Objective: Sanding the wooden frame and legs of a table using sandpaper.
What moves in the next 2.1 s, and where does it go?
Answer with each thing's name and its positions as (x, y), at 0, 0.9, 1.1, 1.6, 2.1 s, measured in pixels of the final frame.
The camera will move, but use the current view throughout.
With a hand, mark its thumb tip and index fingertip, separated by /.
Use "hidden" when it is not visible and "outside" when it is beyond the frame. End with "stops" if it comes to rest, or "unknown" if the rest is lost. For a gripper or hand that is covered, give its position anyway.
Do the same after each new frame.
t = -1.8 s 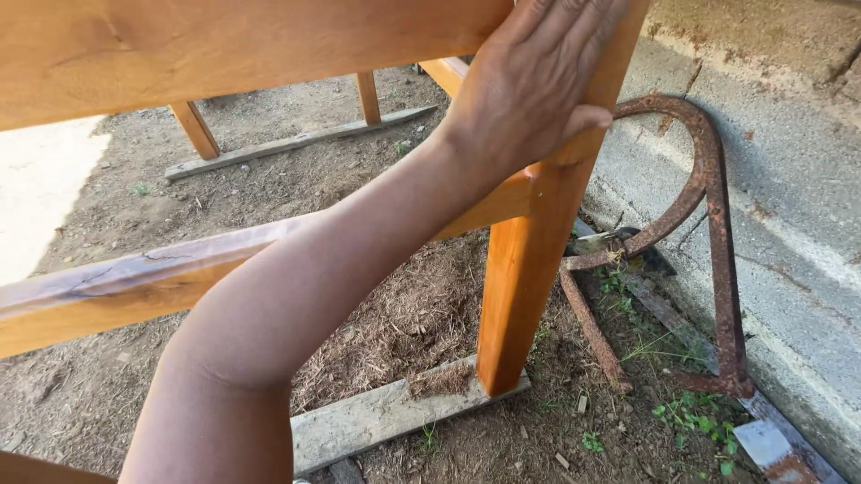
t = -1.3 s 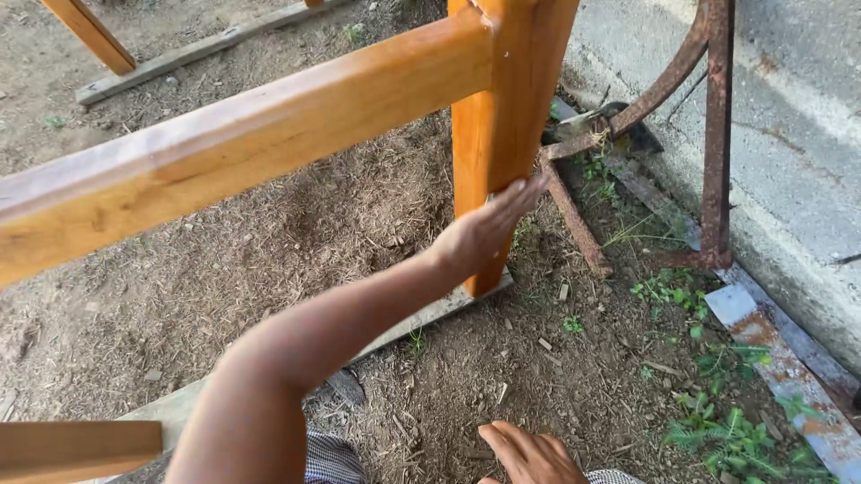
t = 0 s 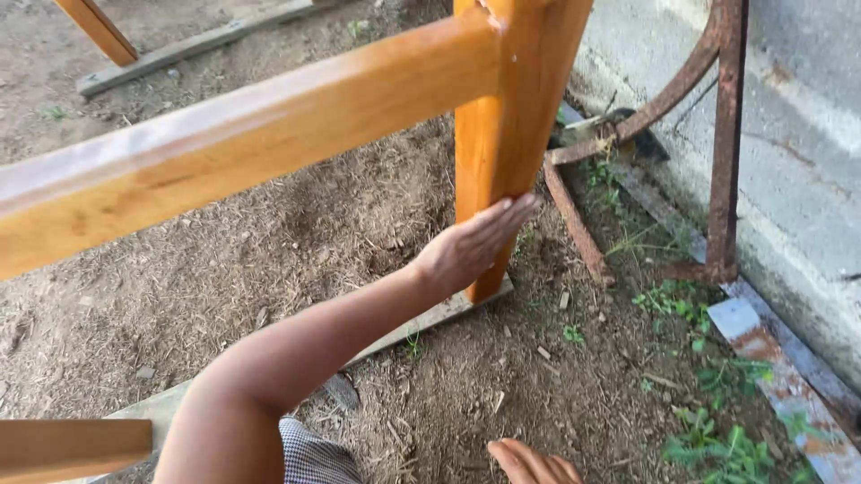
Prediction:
left hand: (494, 255)/(529, 214) (473, 315)/(495, 289) (484, 300)/(512, 271) (475, 311)/(500, 290) (471, 319)/(495, 297)
right hand: outside/(497, 437) outside/(498, 450) outside/(498, 450) outside/(495, 448) outside/(496, 455)

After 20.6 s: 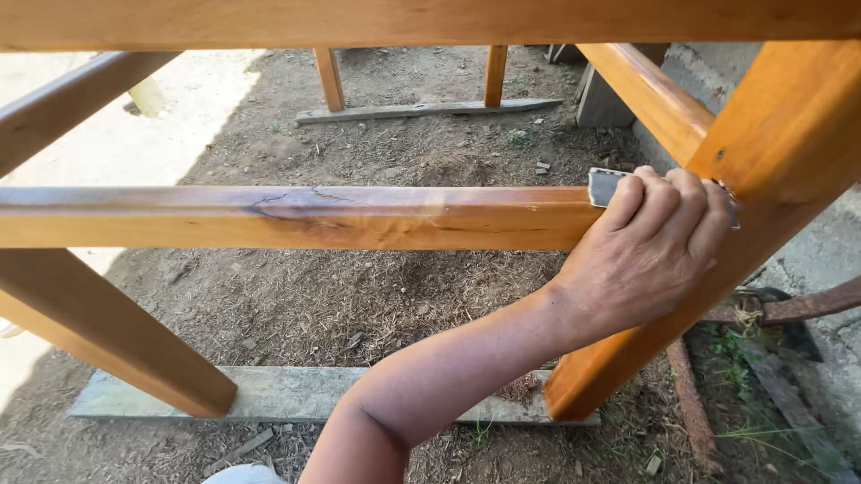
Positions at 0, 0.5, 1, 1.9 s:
small gray piece of sandpaper: (646, 192) (479, 189) (232, 193) (376, 190)
left hand: (690, 232)/(703, 178) (519, 226)/(510, 185) (279, 244)/(226, 179) (13, 218)/(11, 194)

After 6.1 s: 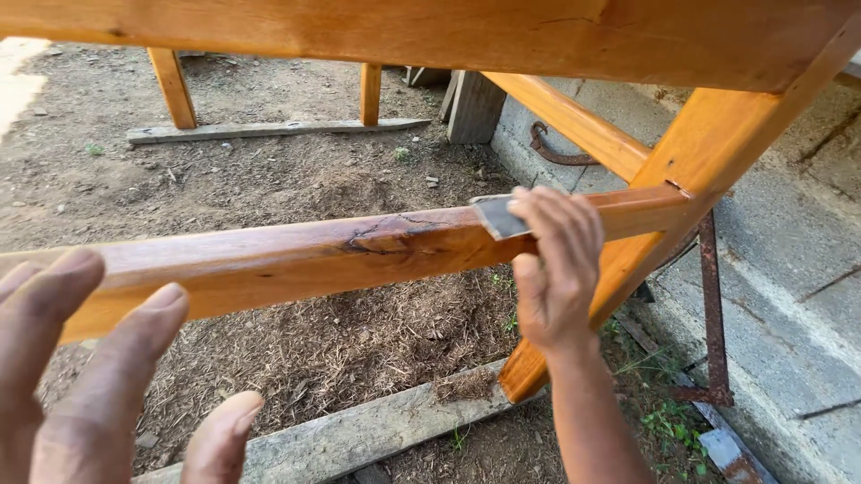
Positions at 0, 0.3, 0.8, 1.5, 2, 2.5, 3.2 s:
small gray piece of sandpaper: (506, 215) (468, 219) (403, 243) (599, 194) (580, 193) (487, 215) (498, 210)
left hand: (241, 397)/(163, 305) (356, 417)/(312, 340) (291, 412)/(235, 352) (165, 476)/(113, 422) (187, 462)/(140, 410) (245, 457)/(208, 393) (282, 446)/(238, 393)
right hand: (529, 258)/(515, 203) (493, 256)/(479, 206) (440, 298)/(425, 228) (628, 219)/(618, 206) (601, 226)/(586, 193) (514, 273)/(503, 209) (515, 240)/(515, 202)

